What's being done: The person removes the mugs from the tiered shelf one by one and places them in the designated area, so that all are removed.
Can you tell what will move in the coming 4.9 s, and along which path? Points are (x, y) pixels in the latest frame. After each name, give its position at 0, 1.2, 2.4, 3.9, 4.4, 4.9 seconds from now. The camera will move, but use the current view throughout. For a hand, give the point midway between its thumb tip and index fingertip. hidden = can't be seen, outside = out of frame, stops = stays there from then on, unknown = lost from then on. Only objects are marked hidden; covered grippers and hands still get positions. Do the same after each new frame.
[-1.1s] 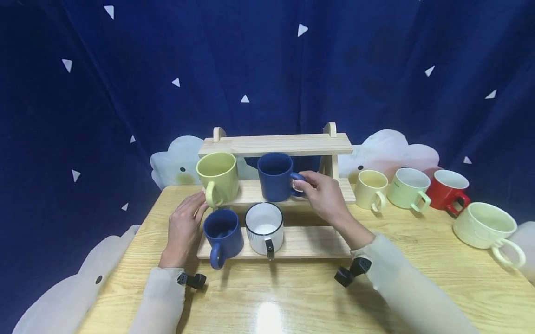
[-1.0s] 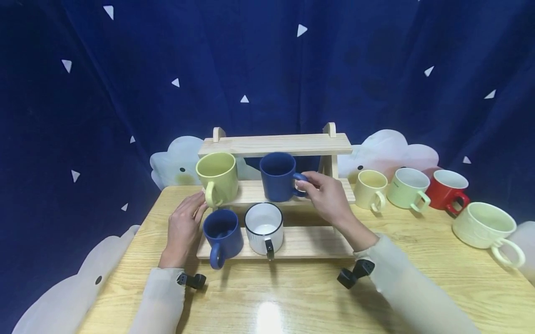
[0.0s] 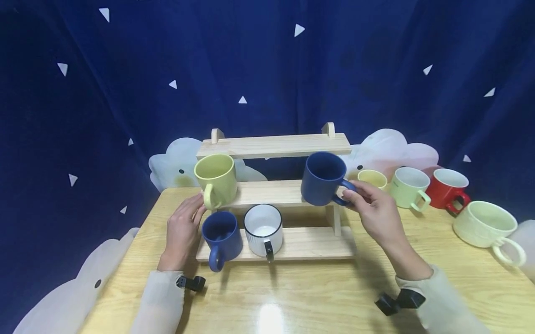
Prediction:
dark blue mug: (324, 179) (380, 195) (411, 214) (442, 226) stops
right hand: (346, 189) (403, 210) (432, 227) (462, 239) (461, 241) (465, 239)

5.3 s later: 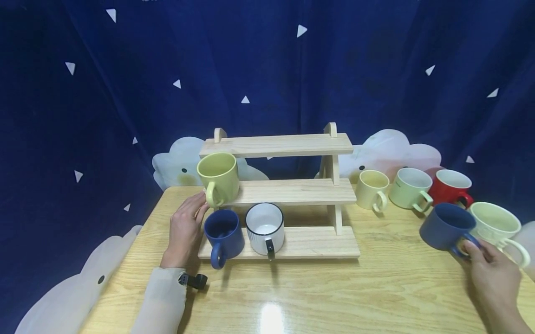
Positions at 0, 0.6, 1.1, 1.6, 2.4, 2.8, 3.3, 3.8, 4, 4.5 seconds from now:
right hand: (469, 240) (469, 240) (467, 241) (467, 242) (476, 242) (481, 240) (446, 232) (394, 218) (370, 213) (315, 207)

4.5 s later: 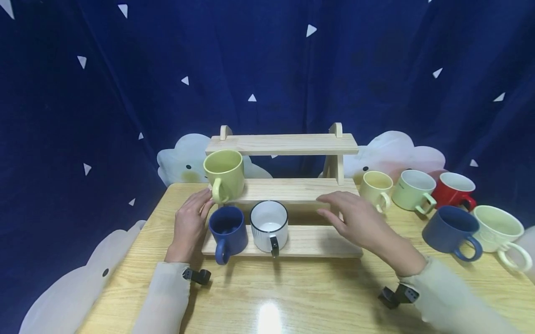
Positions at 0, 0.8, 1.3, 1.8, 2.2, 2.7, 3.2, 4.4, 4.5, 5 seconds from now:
large yellow-green mug: (225, 174) (225, 174) (225, 174) (225, 174) (225, 173) (228, 173) (231, 173) (235, 174) (235, 175) (242, 175)
right hand: (320, 206) (263, 200) (234, 201) (220, 201) (222, 198) (238, 193) (247, 183) (255, 179) (256, 179) (262, 179)

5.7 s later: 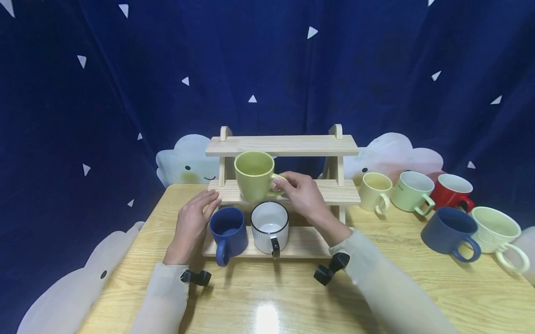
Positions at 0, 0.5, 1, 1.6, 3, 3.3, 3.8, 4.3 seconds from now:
large yellow-green mug: (254, 176) (263, 176) (275, 175) (293, 177) (377, 180) (398, 184) (411, 201) (411, 217)
right hand: (275, 181) (283, 181) (296, 181) (315, 185) (401, 193) (422, 200) (431, 219) (427, 232)

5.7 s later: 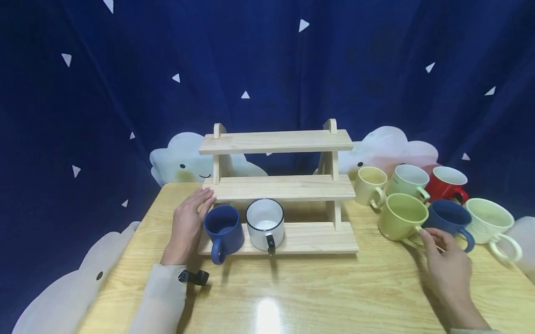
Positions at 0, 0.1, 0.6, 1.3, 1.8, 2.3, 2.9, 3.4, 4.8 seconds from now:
white enamel mug with black rim: (265, 225) (265, 225) (265, 225) (265, 225) (265, 225) (265, 225) (266, 224) (271, 223) (288, 228)
right hand: (426, 229) (429, 227) (399, 221) (321, 229) (286, 238) (274, 244) (277, 241) (293, 237) (309, 229)

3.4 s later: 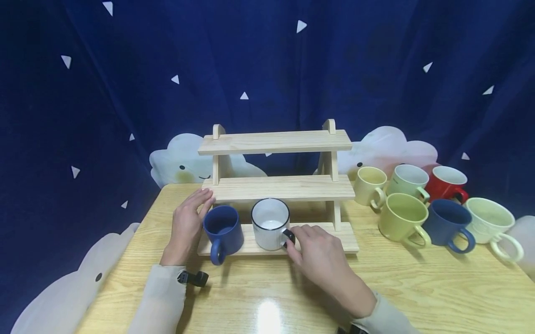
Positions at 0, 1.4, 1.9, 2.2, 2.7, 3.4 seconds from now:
white enamel mug with black rim: (271, 224) (288, 229) (302, 234) (312, 236) (331, 240) (364, 243)
right hand: (292, 237) (309, 229) (326, 233) (336, 236) (358, 242) (395, 249)

